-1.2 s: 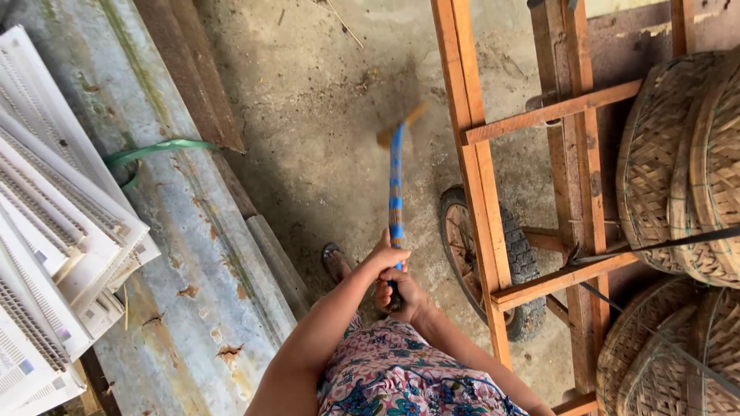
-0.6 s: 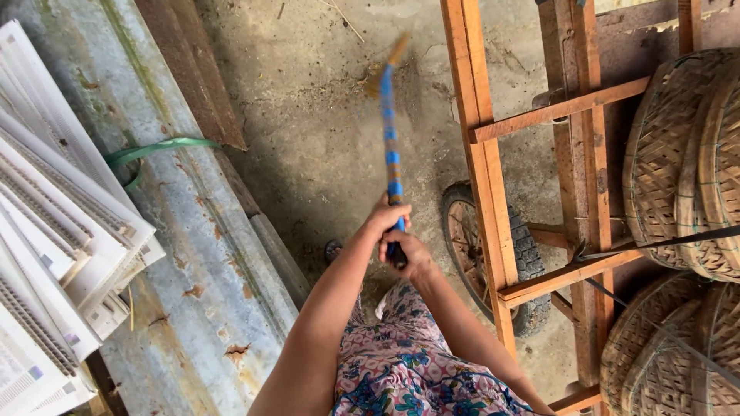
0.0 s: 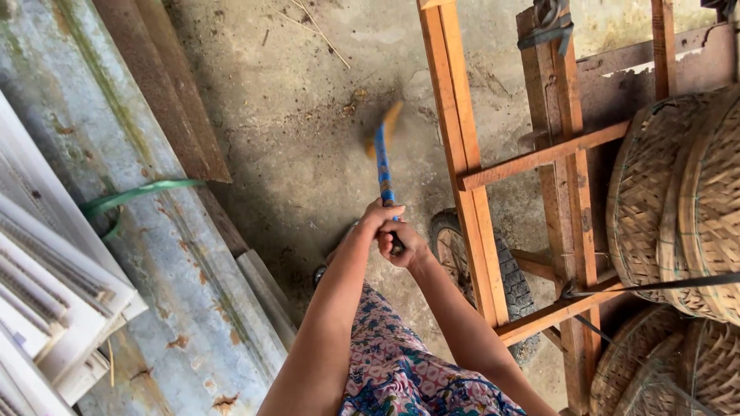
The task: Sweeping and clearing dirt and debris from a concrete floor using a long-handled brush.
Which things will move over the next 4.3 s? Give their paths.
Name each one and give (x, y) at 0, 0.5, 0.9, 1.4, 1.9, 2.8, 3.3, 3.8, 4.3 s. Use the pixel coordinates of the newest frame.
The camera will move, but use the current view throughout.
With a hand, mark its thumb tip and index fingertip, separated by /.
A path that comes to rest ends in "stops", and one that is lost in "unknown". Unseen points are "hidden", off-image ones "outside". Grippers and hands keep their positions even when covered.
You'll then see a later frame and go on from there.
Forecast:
blue-handled broom: (385, 179) (380, 128) (378, 89) (381, 88) (356, 97) (327, 82) (339, 121) (336, 133) (345, 112)
left hand: (404, 206)/(396, 202) (391, 156)/(386, 163) (408, 157)/(403, 160) (403, 134)/(393, 138) (373, 138)/(364, 142) (366, 130)/(347, 118) (375, 149)/(372, 152) (417, 171)/(418, 177) (394, 137)/(397, 144)
right hand: (380, 224)/(387, 228) (367, 169)/(369, 173) (383, 184)/(386, 192) (377, 140)/(383, 144) (350, 140)/(352, 144) (354, 141)/(362, 145) (359, 156)/(366, 159) (425, 199)/(424, 199) (386, 163)/(388, 160)

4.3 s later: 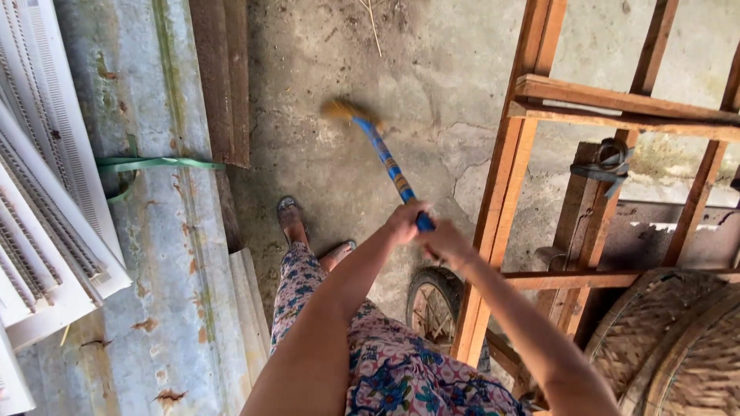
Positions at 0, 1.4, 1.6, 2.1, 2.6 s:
blue-handled broom: (392, 170) (313, 140) (319, 101) (305, 102) (289, 47)
left hand: (427, 207)/(427, 215) (364, 171)/(359, 174) (354, 158)/(349, 163) (353, 131)/(352, 141) (346, 68)/(346, 76)
right hand: (416, 241)/(417, 237) (352, 197)/(358, 201) (329, 192)/(332, 194) (338, 148)/(346, 154) (332, 98)/(340, 103)

